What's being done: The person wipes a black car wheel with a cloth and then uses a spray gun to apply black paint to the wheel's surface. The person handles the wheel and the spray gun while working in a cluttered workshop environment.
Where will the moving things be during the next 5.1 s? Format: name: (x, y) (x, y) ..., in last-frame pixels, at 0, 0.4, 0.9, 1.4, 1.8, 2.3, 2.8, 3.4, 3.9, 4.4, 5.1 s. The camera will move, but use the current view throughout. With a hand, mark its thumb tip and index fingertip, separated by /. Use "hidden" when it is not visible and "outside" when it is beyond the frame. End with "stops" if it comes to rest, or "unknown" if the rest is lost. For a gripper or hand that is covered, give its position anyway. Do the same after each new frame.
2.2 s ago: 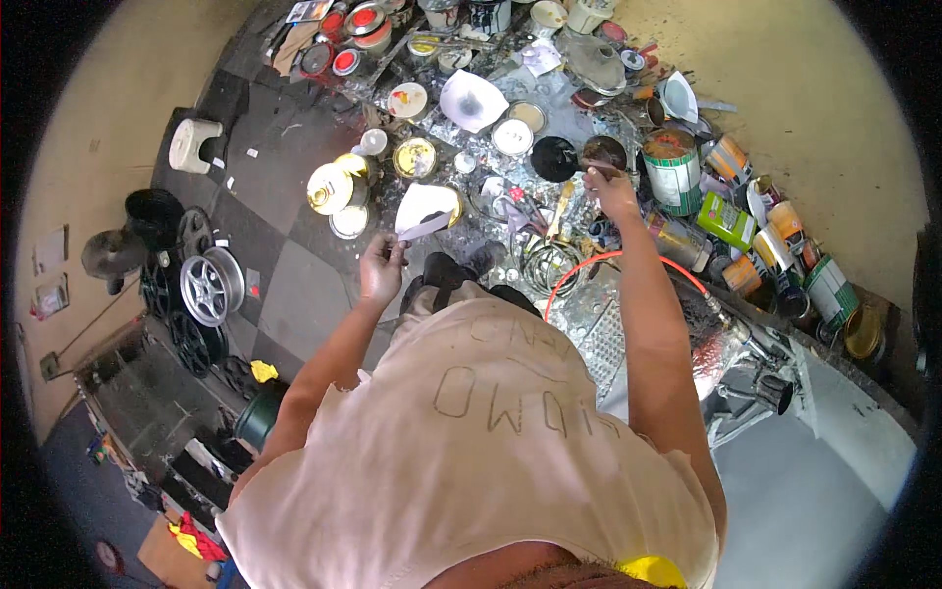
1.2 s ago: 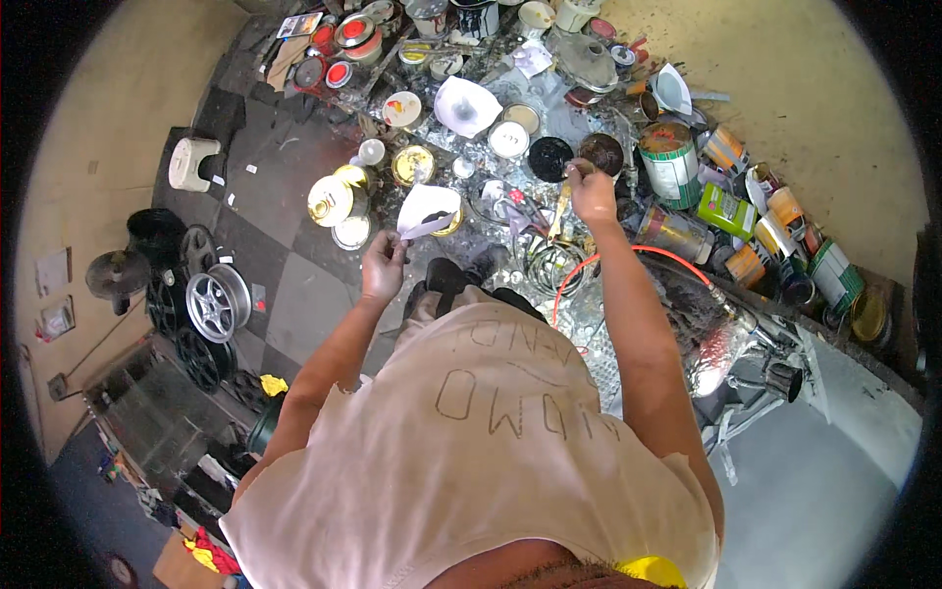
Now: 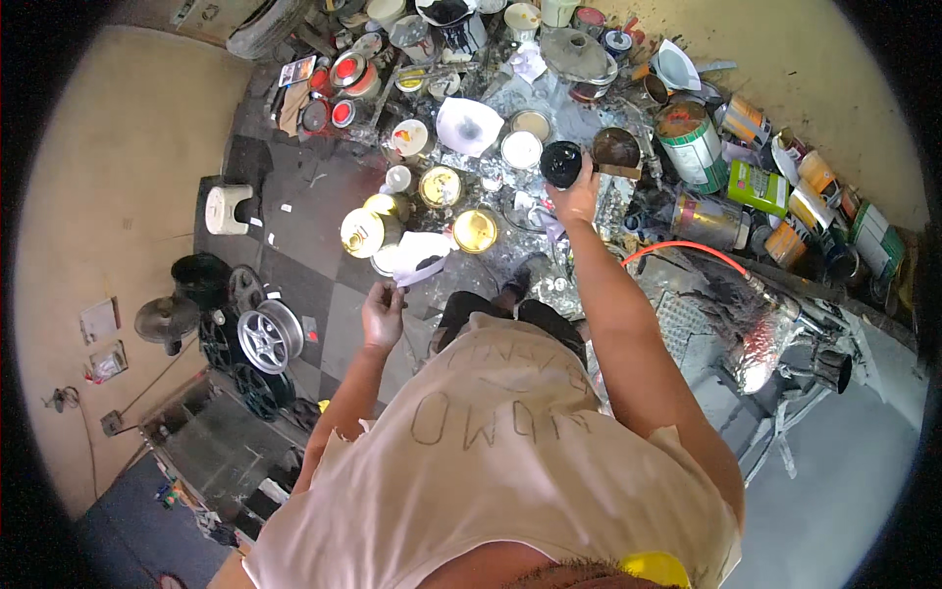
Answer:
white paper paint strainer: (419, 256) (421, 262) (576, 214) (855, 384) (853, 377) stops
black paint mixing cup: (561, 163) (566, 176) (691, 282) (810, 476) (842, 464) (859, 430) (861, 432) (858, 445) (691, 234) (564, 167) (569, 174)
wooden stir stick: (617, 171) (622, 189) (755, 335) (818, 522) (869, 483) (897, 422) (902, 421) hidden (766, 243) (620, 177) (614, 185)
left hand: (402, 290)/(400, 291) (400, 293)/(398, 293) (524, 224)/(524, 220) (835, 352)/(838, 343) (842, 356)/(843, 350) (841, 364)/(843, 358) (826, 366)/(830, 359) (563, 306)/(560, 297) (430, 322)/(423, 317) (412, 364)/(411, 362) (457, 260)/(456, 255)
right hand: (549, 185)/(586, 149) (551, 193)/(588, 167) (649, 290)/(721, 278) (789, 461)/(822, 493) (826, 456)/(863, 471) (843, 423)/(885, 424) (845, 426)/(889, 423) (867, 434)/(896, 446) (665, 254)/(734, 212) (552, 187)/(593, 150) (757, 330)/(747, 327)

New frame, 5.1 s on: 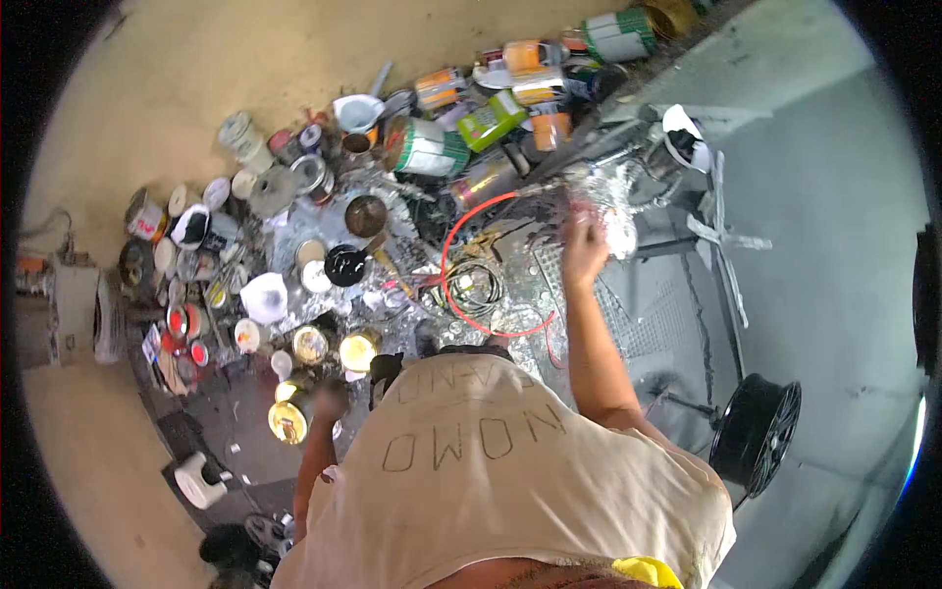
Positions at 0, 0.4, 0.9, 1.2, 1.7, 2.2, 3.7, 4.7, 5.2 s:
white paper paint strainer: (684, 138) (684, 138) (721, 164) (692, 233) (488, 313) (337, 264) hidden hidden hidden
metal spray gun with paint cup: (643, 152) (642, 145) (665, 173) (621, 246) (500, 312) (501, 319) (717, 459) (735, 500) (764, 484)
red air hose: (449, 240) (449, 240) (529, 313) (584, 364) hidden hidden (669, 398) (667, 432) (665, 447)
left hand: (348, 385)/(346, 382) (395, 355)/(389, 345) (446, 354)/(442, 345) (525, 300)/(527, 286) (458, 305)/(461, 289) (355, 282)/(346, 267) (658, 386)/(656, 383) (716, 432)/(710, 427) (750, 439)/(746, 440)
right hand: (575, 217)/(568, 223) (613, 132)/(634, 154) (632, 171)/(642, 168) (596, 262)/(601, 245) (495, 328)/(496, 307) (493, 339)/(496, 319) (696, 448)/(699, 436) (720, 496)/(717, 493) (751, 482)/(747, 475)

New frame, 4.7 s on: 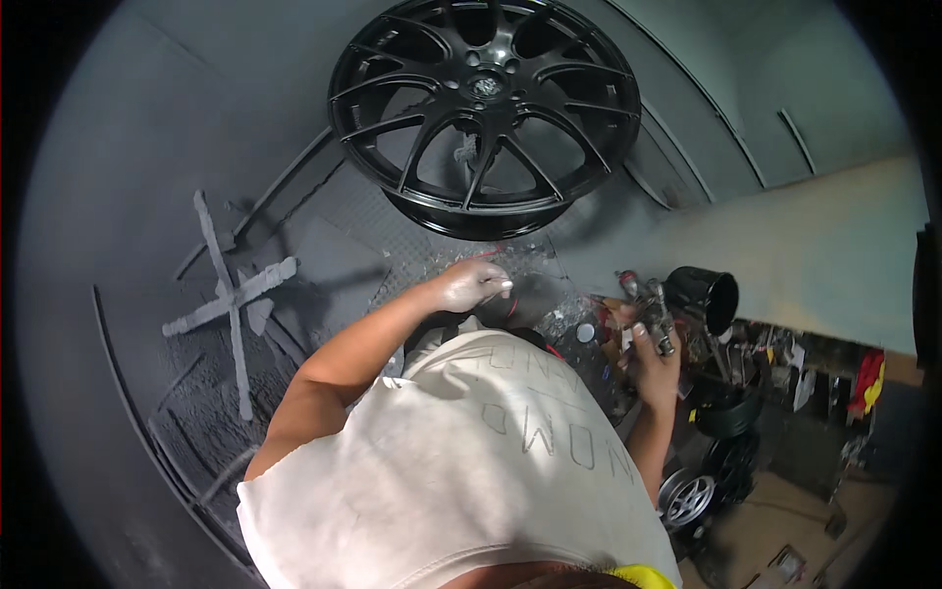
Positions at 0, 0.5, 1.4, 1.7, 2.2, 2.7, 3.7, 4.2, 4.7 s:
metal spray gun with paint cup: (656, 309) (629, 285) (598, 303) (588, 311) (644, 295) (620, 318) (521, 20) (510, 12) (511, 9)
red air hose: (529, 370) (566, 332) (487, 256) (467, 238) (414, 262) (394, 293) (421, 217) (441, 232) (438, 230)
left hand: (506, 286)/(499, 294) (508, 275)/(511, 275) (571, 326)/(579, 312) (554, 337)/(566, 318) (554, 374)/(557, 361) (552, 408)/(548, 397) (405, 244)/(414, 250) (381, 143)/(386, 147) (383, 152)/(392, 149)
right hand: (636, 326)/(630, 314) (618, 323)/(601, 273) (543, 331)/(541, 326) (530, 336)/(526, 332) (599, 310)/(611, 287) (565, 348)/(577, 304) (493, 45)/(508, 55) (490, 31)/(498, 37) (489, 29)/(499, 36)

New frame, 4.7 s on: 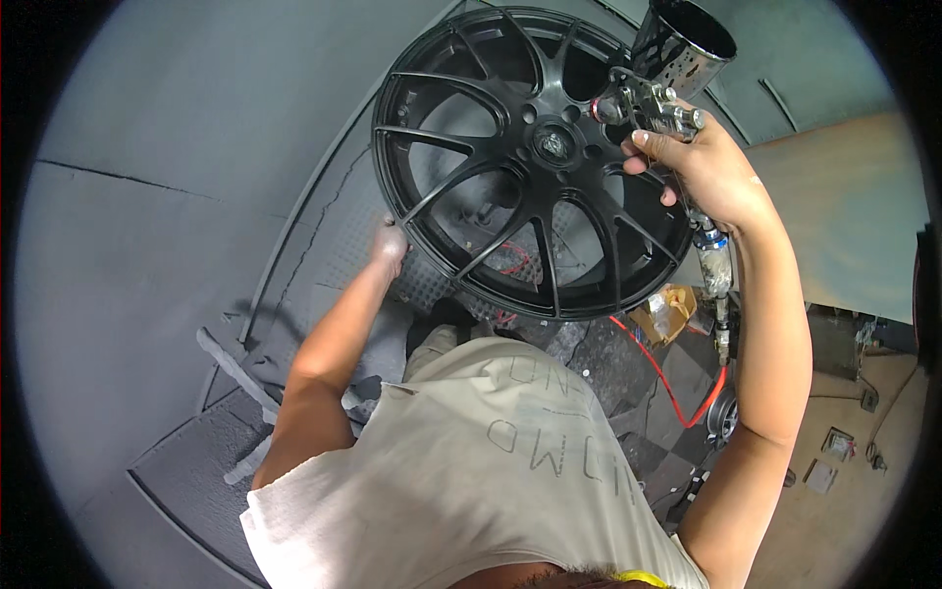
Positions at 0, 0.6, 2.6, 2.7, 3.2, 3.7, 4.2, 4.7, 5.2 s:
metal spray gun with paint cup: (651, 103) (654, 106) (691, 178) (691, 173) (678, 143) (681, 120) (710, 156) (712, 180) (700, 182)
red air hose: (670, 395) (682, 381) (714, 383) (714, 379) (713, 390) (703, 405) (706, 391) (704, 389) (718, 391)
left hand: (404, 221)/(412, 213) (455, 291)/(461, 290) (436, 269)/(448, 265) (456, 286)/(466, 282) (425, 257)/(435, 259) (437, 273)/(447, 268) (444, 291)/(453, 291) (420, 260)/(434, 261) (456, 286)/(464, 284)
right hand: (635, 133)/(630, 131) (637, 140)/(630, 128) (678, 217)/(670, 198) (677, 210)/(667, 191) (666, 192)/(651, 170) (667, 162)/(658, 151) (700, 197)/(687, 172) (701, 215)/(694, 194) (689, 221)/(681, 196)

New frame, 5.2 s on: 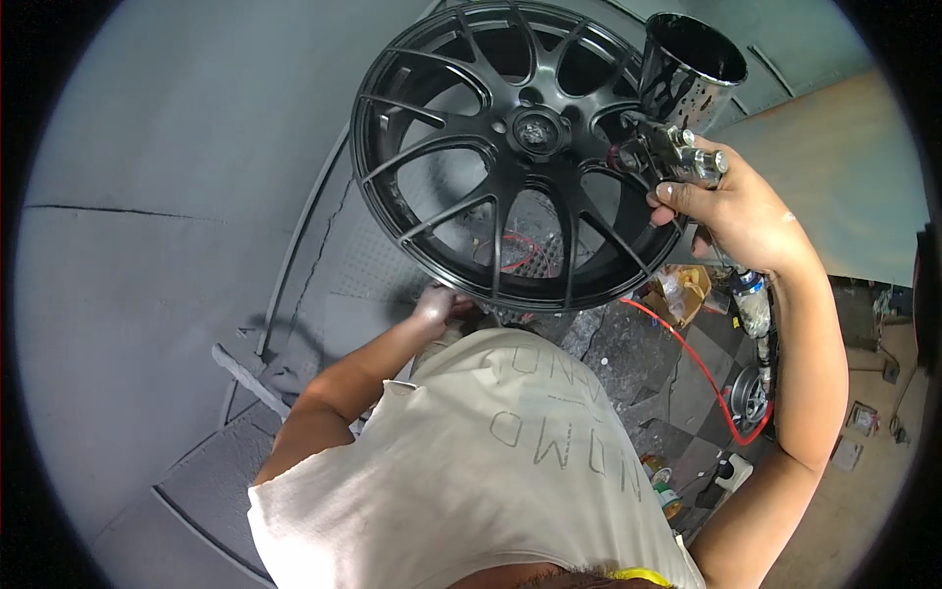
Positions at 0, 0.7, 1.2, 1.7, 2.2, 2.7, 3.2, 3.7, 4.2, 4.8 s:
metal spray gun with paint cup: (668, 150) (656, 137) (643, 124) (639, 84) (688, 169) (672, 144) (661, 96) (641, 127) (669, 118) (645, 83)
red air hose: (709, 377) (716, 389) (712, 399) (684, 395) (689, 393) (682, 413) (667, 408) (673, 380) (687, 387) (671, 412)
left hand: (456, 284)/(463, 282) (458, 281)/(466, 276) (476, 303)/(482, 300) (408, 247)/(415, 243) (479, 299)/(485, 299) (481, 300)/(485, 299) (468, 297)/(471, 297) (405, 252)/(415, 247) (431, 272)/(438, 271) (479, 306)/(484, 306)
right hand: (660, 193)/(651, 168) (648, 190)/(635, 173) (634, 172)/(622, 159) (625, 128)/(621, 120) (681, 217)/(667, 192) (661, 195)/(644, 165) (645, 140)/(637, 125) (634, 177)/(622, 162) (658, 164)/(645, 145) (628, 133)/(619, 121)

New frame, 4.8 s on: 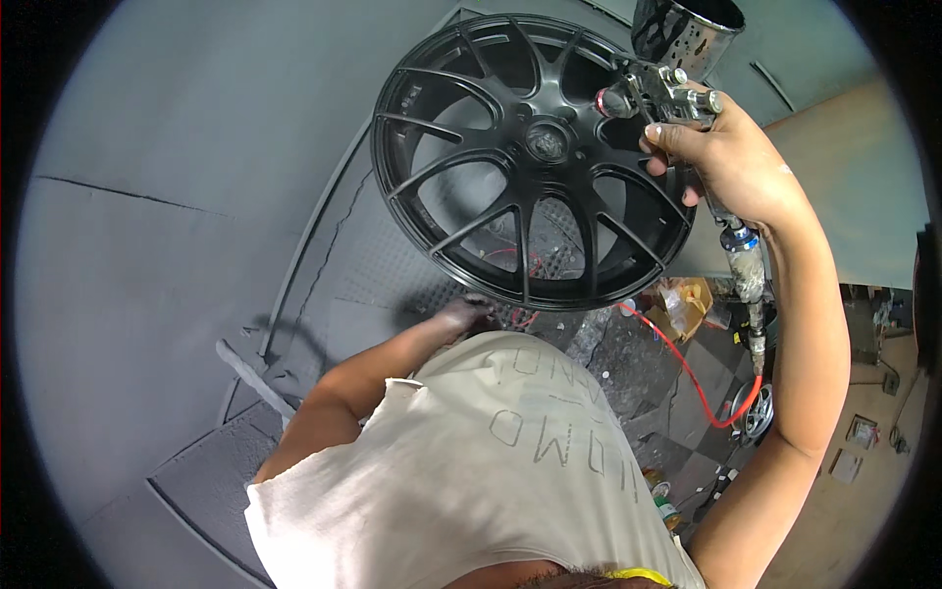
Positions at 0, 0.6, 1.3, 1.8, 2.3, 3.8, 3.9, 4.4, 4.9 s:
metal spray gun with paint cup: (664, 93) (719, 210) (686, 362) (671, 388) (774, 376) (702, 331) (697, 347) (678, 374) (732, 364)
red air hose: (693, 378) (687, 345) (592, 316) (616, 347) (734, 447) (671, 405) (657, 413) (596, 329) (688, 445)
left hand: (492, 309)/(496, 309) (480, 296)/(487, 297) (673, 379)/(684, 368) (671, 404)/(679, 393) (563, 314)/(565, 314) (646, 357)/(654, 351) (679, 363)/(691, 353) (673, 389)/(680, 377) (581, 320)/(580, 321)
right hand: (650, 134)/(641, 125) (704, 241)/(689, 220) (653, 377)/(650, 367) (651, 402)/(650, 379) (761, 400)/(757, 358) (682, 352)/(682, 322) (668, 355)/(667, 332) (646, 384)/(644, 372) (712, 384)/(712, 348)

